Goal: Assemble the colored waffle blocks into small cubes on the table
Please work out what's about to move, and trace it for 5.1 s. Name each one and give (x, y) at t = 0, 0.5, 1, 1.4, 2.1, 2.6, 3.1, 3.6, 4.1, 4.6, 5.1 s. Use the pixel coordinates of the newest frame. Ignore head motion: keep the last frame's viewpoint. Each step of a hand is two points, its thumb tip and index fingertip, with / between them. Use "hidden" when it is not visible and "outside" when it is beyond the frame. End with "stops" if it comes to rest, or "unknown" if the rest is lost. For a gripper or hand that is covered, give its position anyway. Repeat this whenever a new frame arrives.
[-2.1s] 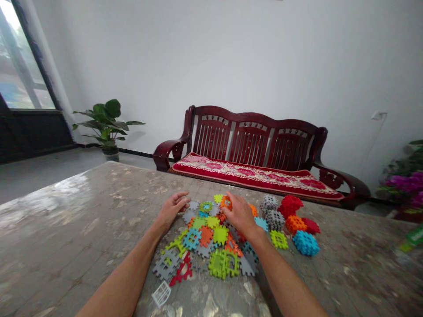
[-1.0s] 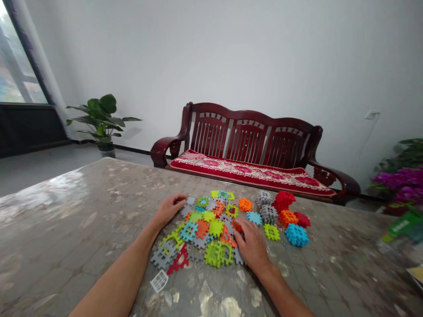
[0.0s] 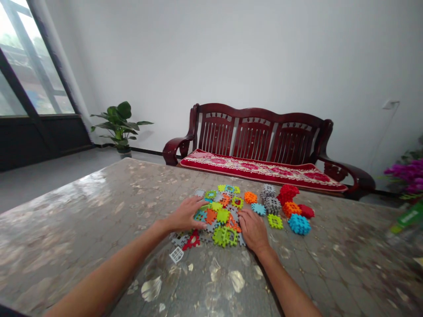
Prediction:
lime green cutout waffle block: (221, 236) (221, 236) (221, 236) (221, 236) (222, 239) (215, 219) (204, 211) stops
blue window waffle block: (200, 216) hidden hidden hidden (194, 196) stops
left hand: (205, 228)/(209, 205) (201, 226)/(207, 208) (203, 206)/(205, 200) (201, 205)/(204, 199) (225, 257)/(235, 225) (215, 224)/(221, 218) (205, 195)/(206, 198) (202, 195)/(201, 186) (175, 192)/(176, 189) (181, 194)/(185, 191) (180, 196)/(184, 196)
right hand: (242, 217)/(237, 215) (242, 217)/(237, 216) (241, 217)/(236, 217) (242, 218)/(236, 218) (246, 215)/(240, 213) (243, 217)/(237, 215) (243, 217)/(237, 214) (244, 218)/(238, 214) (245, 217)/(239, 214) (241, 216)/(236, 212) (213, 219)/(212, 207)

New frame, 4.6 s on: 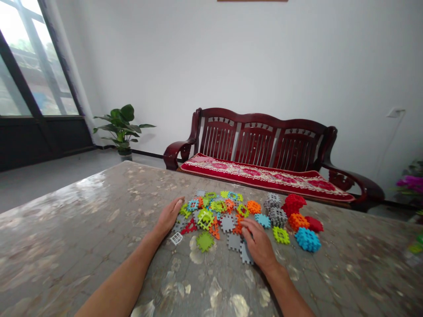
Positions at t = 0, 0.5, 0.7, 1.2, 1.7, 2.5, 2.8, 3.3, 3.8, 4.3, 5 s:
lime green cutout waffle block: (205, 218) (205, 218) (204, 219) (230, 223) (280, 234) (277, 233) (277, 233) hidden hidden hidden hidden
left hand: (181, 202)/(185, 199) (180, 204)/(184, 203) (181, 205)/(185, 204) (189, 209)/(193, 203) stops
right hand: (244, 228)/(239, 224) (214, 230)/(213, 217) (202, 229)/(206, 213) (232, 229)/(230, 213) (284, 240)/(278, 222) (286, 244)/(273, 228) (285, 243)/(273, 231) (266, 228)/(258, 217) (252, 207)/(246, 199) (253, 206)/(250, 206) (258, 207)/(252, 206)

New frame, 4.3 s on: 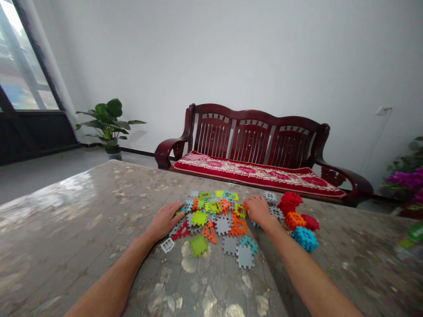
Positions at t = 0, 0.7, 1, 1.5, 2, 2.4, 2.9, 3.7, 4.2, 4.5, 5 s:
orange waffle block: (247, 206) (251, 205) (256, 205) stops
blue window waffle block: (188, 207) (188, 207) (188, 207) (195, 209) (203, 211) stops
red triangular waffle block: (182, 232) (182, 232) (182, 232) (190, 236) (208, 246) stops
left hand: (184, 212)/(186, 205) (184, 212)/(186, 205) (183, 210)/(186, 201) (194, 205)/(198, 200) (198, 199)/(201, 200) (201, 197)/(202, 194) (194, 201)/(196, 199) (202, 207)/(204, 200) (187, 200)/(189, 195) (185, 202)/(188, 200) (187, 206)/(191, 204)
right hand: (249, 206)/(246, 205) (255, 207)/(249, 205) (256, 221)/(252, 222) (244, 232)/(239, 224) (248, 229)/(243, 220) (246, 231)/(240, 223) (243, 233)/(237, 224) (237, 208)/(233, 202) (255, 224)/(248, 220) (253, 229)/(246, 222) (248, 231)/(240, 227)

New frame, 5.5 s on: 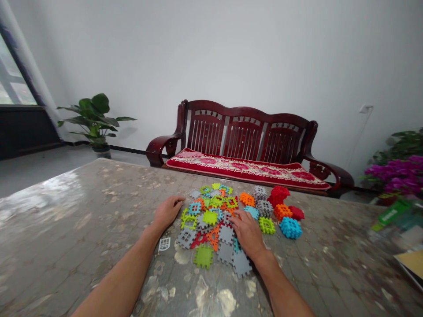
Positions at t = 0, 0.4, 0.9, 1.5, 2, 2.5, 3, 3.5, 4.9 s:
gray window waffle block: (227, 217) (227, 217) (227, 217) (227, 217) (228, 216) (227, 217) (261, 200) (265, 205) (264, 206)
right hand: (235, 224)/(228, 220) (234, 221)/(229, 222) (230, 226)/(226, 212) (228, 224)/(227, 214) (228, 224)/(228, 211) (228, 224)/(228, 212) (260, 206)/(260, 193) (269, 209)/(269, 196) (208, 225)/(198, 217)

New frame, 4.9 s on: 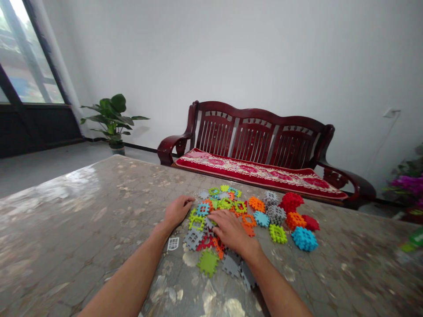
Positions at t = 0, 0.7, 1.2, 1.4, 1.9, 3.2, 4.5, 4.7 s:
solid gray waffle block: hidden (224, 215) (224, 215) (223, 215) (224, 214) (231, 212) stops
blue window waffle block: (203, 210) (203, 210) (203, 210) (203, 210) (203, 210) (202, 208) (192, 198) (191, 198)
left hand: (189, 203)/(193, 201) (189, 203)/(193, 201) (189, 203)/(193, 202) (189, 203)/(193, 202) (189, 203)/(193, 201) (201, 211)/(202, 203) (189, 198)/(190, 193) (190, 200)/(193, 194)
right hand: (216, 228)/(206, 218) (236, 214)/(232, 200) (234, 220)/(227, 206) (231, 223)/(224, 210) (233, 219)/(226, 209) (238, 211)/(233, 207) (240, 213)/(235, 207) (240, 214)/(234, 209)

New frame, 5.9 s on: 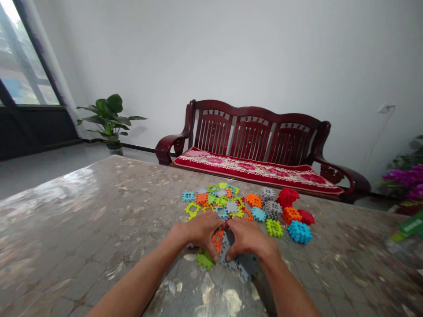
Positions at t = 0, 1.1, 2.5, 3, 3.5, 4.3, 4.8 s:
solid lime green waffle block: (205, 259) (205, 259) (206, 217) (203, 206) (204, 210) stops
solid gray waffle block: (247, 266) (247, 266) (231, 246) (230, 240) (218, 210) stops
solid gray waffle block: (231, 259) (232, 250) (229, 248) (227, 243) hidden hidden hidden
left hand: (218, 264)/(225, 235) (213, 214)/(216, 202) (211, 217)/(213, 211) (207, 203)/(211, 196) (193, 192)/(196, 184) (190, 192)/(190, 186) (188, 195)/(188, 187)
right hand: (228, 259)/(225, 232) (234, 207)/(234, 198) (233, 259)/(231, 237) (229, 250)/(228, 229) (236, 204)/(234, 196) (242, 211)/(240, 202) (220, 226)/(216, 226)

